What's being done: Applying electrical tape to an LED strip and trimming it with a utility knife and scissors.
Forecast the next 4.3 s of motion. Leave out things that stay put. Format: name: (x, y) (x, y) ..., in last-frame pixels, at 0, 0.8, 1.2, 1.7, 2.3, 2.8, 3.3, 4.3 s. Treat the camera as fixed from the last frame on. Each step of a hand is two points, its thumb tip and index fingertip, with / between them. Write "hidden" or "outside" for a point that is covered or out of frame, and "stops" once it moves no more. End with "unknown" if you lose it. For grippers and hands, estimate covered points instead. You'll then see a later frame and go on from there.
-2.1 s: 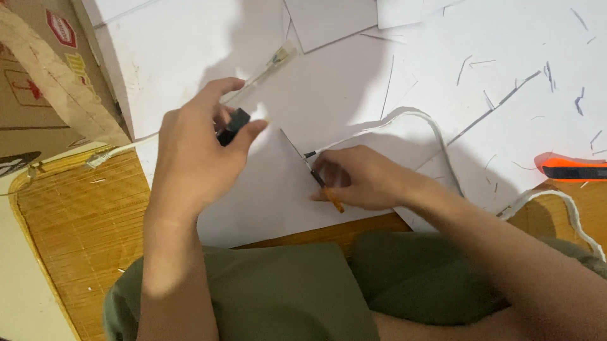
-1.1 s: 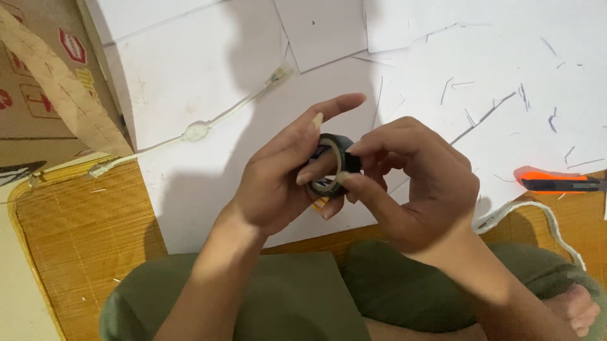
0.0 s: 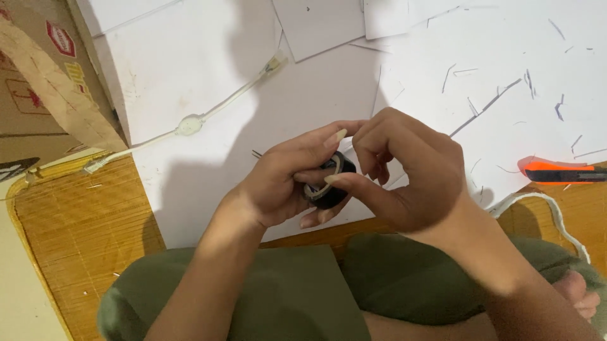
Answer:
black electrical tape roll: (329, 181) (336, 150) (347, 133) outside (475, 167) (475, 167) (475, 167) outside
orange-handled scissors: (309, 193) (309, 193) (309, 193) (307, 190) (298, 168) (307, 172) stops
white LED strip: (501, 207) (501, 207) (501, 207) (501, 207) (424, 139) (428, 157) (452, 116) (325, 53)
left hand: (331, 135)/(376, 132) (319, 111)/(345, 89) (330, 119)/(330, 82) (299, 192)/(298, 181) (298, 179)/(279, 147) (320, 129)/(318, 119) (331, 105)/(326, 112) (329, 113)/(323, 108)
right hand: (330, 175)/(367, 171) (354, 157)/(358, 158) (362, 137)/(357, 145) (526, 48)/(513, 18) (344, 158)/(343, 153) (366, 141)/(360, 140) (370, 119)/(369, 101) outside

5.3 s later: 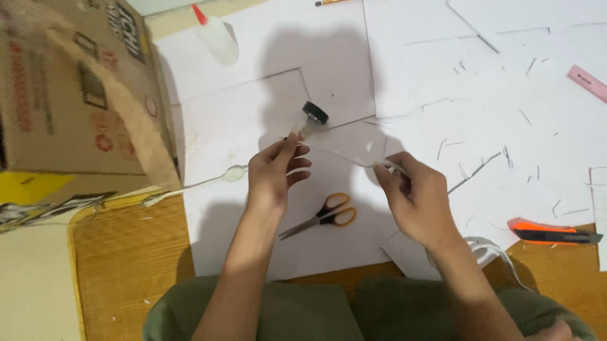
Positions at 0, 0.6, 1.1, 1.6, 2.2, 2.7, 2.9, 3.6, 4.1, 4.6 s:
black electrical tape roll: (315, 114) (315, 114) (315, 114) (315, 114) (315, 114) (333, 115) (323, 90) (267, 70) stops
white LED strip: (389, 165) (380, 176) (379, 178) (385, 182) (386, 183) (389, 160) (388, 158) (391, 170) (418, 175) (437, 174)
orange and black utility knife: (554, 233) (554, 233) (554, 233) (554, 233) (554, 233) (554, 233) (554, 233) (554, 233) (524, 219) (483, 156)
left hand: (294, 137)/(303, 143) (303, 130)/(306, 139) (297, 127)/(306, 123) (296, 127)/(303, 136) (294, 124)/(307, 150) (333, 135)/(329, 124) (322, 107)/(319, 103) (358, 156)/(369, 152) (390, 167)/(399, 166) (371, 156)/(402, 150)
right hand: (379, 169)/(382, 173) (375, 176)/(361, 189) (372, 178)/(358, 182) (367, 176)/(359, 177) (368, 177)/(362, 176) (398, 152)/(386, 175) (398, 149)/(381, 166) (411, 165)/(400, 148) (517, 231)/(533, 227) (536, 160)/(529, 152)

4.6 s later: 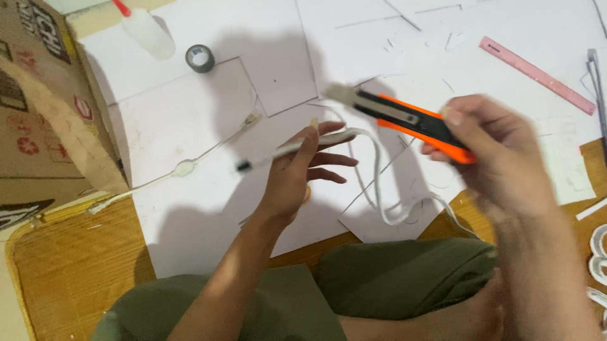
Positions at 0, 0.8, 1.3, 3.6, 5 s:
white LED strip: (375, 142) (323, 122) (347, 85) (386, 131) (308, 95)
orange and black utility knife: (408, 118) (331, 102) (393, 60) (534, 84) (354, 131)
left hand: (311, 131)/(341, 124) (295, 122)/(309, 118) (274, 106)/(297, 93) (332, 140)/(339, 128) (249, 112)/(266, 81)
right hand: (451, 116)/(446, 111) (351, 117)/(331, 128) (410, 92)/(386, 94) (509, 121)/(523, 87) (364, 150)/(358, 151)

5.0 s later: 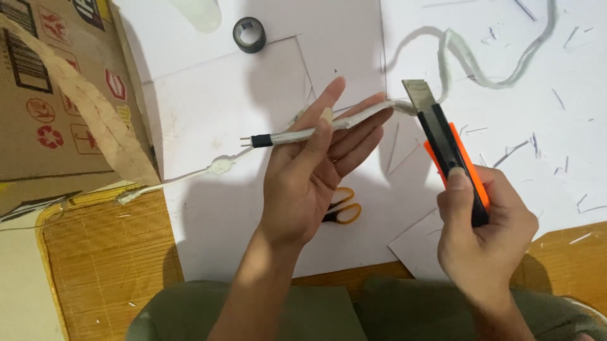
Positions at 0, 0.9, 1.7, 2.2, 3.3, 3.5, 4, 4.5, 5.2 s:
white LED strip: (403, 107) (453, 113) (446, 116) (438, 121) (424, 121) (429, 120) (431, 131) (423, 127) (427, 127)
orange and black utility knife: (450, 156) (428, 162) (420, 167) (407, 171) (399, 179) (398, 179) (404, 179) (407, 185) (403, 188)
left hand: (320, 124)/(343, 79) (343, 131)/(359, 83) (333, 127)/(355, 91) (353, 132)/(364, 91) (350, 132)/(355, 93) (350, 134)/(354, 94) (364, 141)/(362, 129) stops
right hand: (455, 181)/(445, 179) (450, 182)/(416, 191) (442, 186)/(408, 196) (427, 190)/(395, 203) (422, 189)/(389, 212) (423, 189)/(389, 210) (431, 185)/(396, 209) (432, 185)/(399, 213) (428, 188)/(388, 202)

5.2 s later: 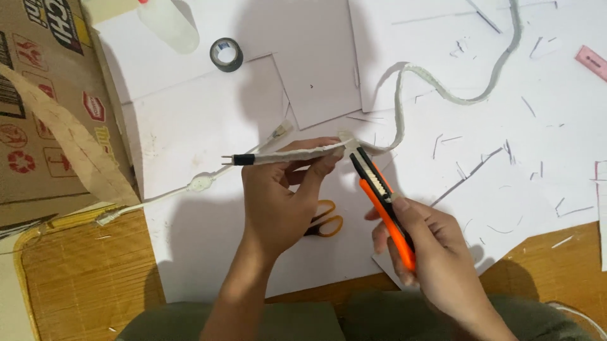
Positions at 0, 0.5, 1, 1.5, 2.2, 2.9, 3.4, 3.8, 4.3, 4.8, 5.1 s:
white LED strip: (396, 143) (397, 152) (388, 157) (391, 157) (388, 154) (390, 154) (391, 158) (387, 153) (388, 153) (393, 153) (383, 153)
orange and black utility knife: (381, 201) (379, 200) (377, 208) (378, 209) (378, 202) (375, 205) (377, 208) (384, 205) (371, 202) (368, 202) (369, 211)
left hand: (336, 161)/(337, 144) (341, 170)/(344, 151) (338, 169)/(338, 157) (340, 168)/(344, 154) (332, 167)/(337, 153) (335, 169)/(338, 152) (336, 175)/(340, 157) (331, 169)/(337, 153) stops
right hand: (405, 201)/(368, 215) (396, 202)/(367, 222) (396, 206)/(367, 226) (398, 207)/(366, 223) (394, 206)/(368, 220) (390, 209)/(362, 224) (393, 210)/(367, 232) (401, 208)/(369, 224) (388, 213)/(363, 223) (383, 215)/(358, 227) (382, 219)/(357, 236)

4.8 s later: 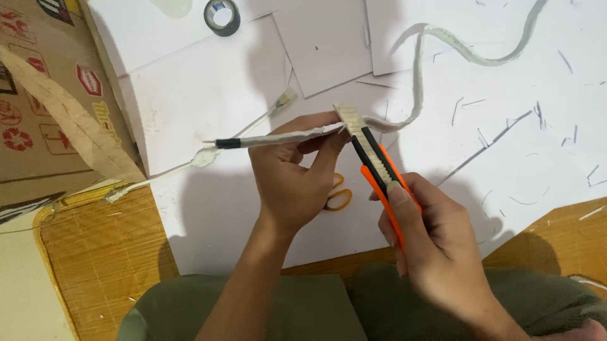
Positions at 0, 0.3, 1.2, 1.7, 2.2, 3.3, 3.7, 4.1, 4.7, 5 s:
white LED strip: (412, 118) (401, 119) (408, 120) (404, 117) (400, 112) (391, 105) stops
orange and black utility knife: (382, 175) (383, 186) (380, 178) (375, 179) (395, 177) (369, 185) (370, 186) (381, 176) (369, 184) (374, 184)
left hand: (342, 139)/(345, 120) (338, 138)/(346, 119) (344, 143)/(354, 121) (340, 136)/(352, 118) (341, 130)/(344, 114) (338, 129)/(337, 112) (341, 133)/(339, 113) (332, 130)/(335, 113) (335, 129)/(332, 111) (334, 133)/(336, 114)
right hand: (399, 190)/(371, 202) (398, 194)/(370, 212) (399, 190)/(368, 206) (398, 191)/(368, 205) (391, 198)/(386, 177) (377, 210)/(389, 171) (382, 211)/(394, 171) (387, 204)/(401, 166) (379, 212)/(391, 172) (384, 208)/(395, 170)

